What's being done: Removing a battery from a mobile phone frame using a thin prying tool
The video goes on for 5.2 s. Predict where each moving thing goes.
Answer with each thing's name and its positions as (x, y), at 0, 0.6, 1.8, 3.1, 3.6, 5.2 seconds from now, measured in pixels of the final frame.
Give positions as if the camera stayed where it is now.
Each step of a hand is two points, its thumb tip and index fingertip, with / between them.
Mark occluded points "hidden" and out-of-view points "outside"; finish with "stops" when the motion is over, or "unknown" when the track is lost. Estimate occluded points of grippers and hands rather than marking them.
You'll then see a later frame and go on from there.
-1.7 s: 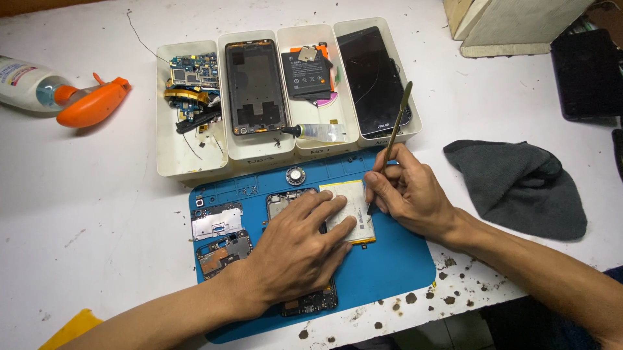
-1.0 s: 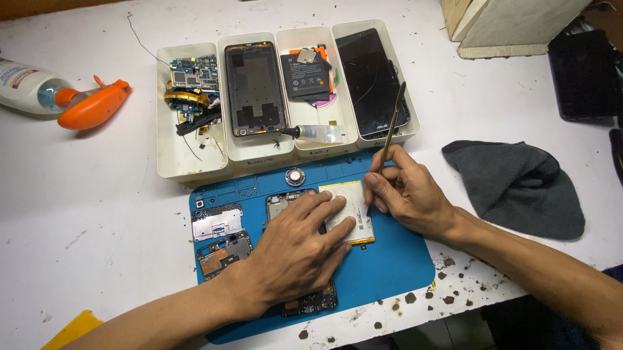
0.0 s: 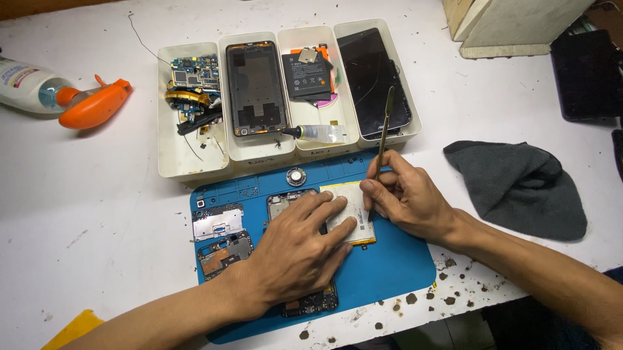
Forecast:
thin metal prying tool: (382, 150) (382, 149) (375, 154) (373, 156) (405, 131) outside
right hand: (364, 183)/(370, 181) (362, 185)/(367, 182) (359, 186)/(365, 185) (360, 186)/(365, 185) (389, 152)/(391, 154) outside

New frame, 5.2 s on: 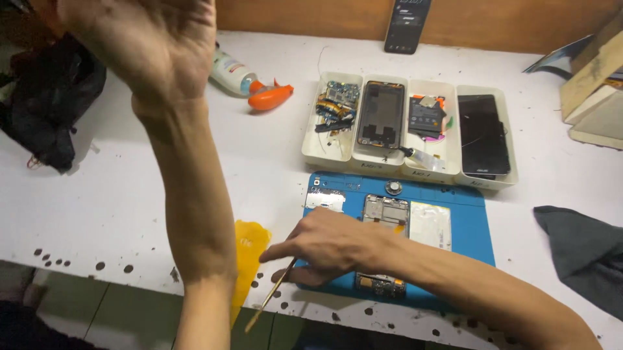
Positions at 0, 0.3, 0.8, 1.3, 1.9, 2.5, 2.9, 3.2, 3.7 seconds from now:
thin metal prying tool: (272, 294) (270, 254) (500, 223) (531, 298) (504, 296) (506, 307) (498, 313) (489, 307) (558, 272)
left hand: (284, 14)/(287, 31) outside/(271, 33) (377, 228)/(358, 219) (429, 234)/(424, 223) (427, 261)/(434, 234) (423, 267)/(436, 234) (429, 254)/(436, 235) (430, 254)/(436, 235) (431, 254)/(443, 217)
right hand: (282, 274)/(263, 262) (268, 251)/(253, 237) (458, 221)/(415, 195) (513, 270)/(498, 264) (488, 273)/(477, 266) (481, 273)/(476, 256) (480, 280)/(471, 266) (474, 276)/(465, 264) (506, 266)/(502, 250)

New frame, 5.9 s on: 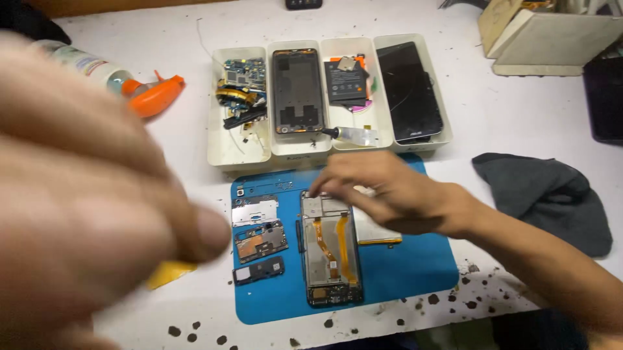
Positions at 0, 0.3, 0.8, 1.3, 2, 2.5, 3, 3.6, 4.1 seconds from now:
thin metal prying tool: hidden (437, 151) (423, 163) (427, 160) (425, 163) stops
left hand: (81, 90)/(103, 82) (383, 299)/(375, 255) (395, 305)/(383, 249) (395, 299)/(388, 244) stops
right hand: (332, 190)/(313, 195) (414, 159)/(411, 180) (410, 175)/(405, 169) (410, 171)/(404, 161) (409, 178)/(413, 174) (409, 179)/(412, 173) (408, 179)/(413, 175) stops

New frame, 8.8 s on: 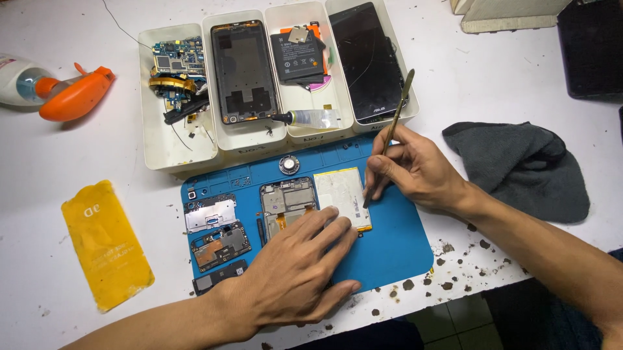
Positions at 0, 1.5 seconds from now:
right hand: (368, 162)/(374, 158) (366, 171)/(370, 170)

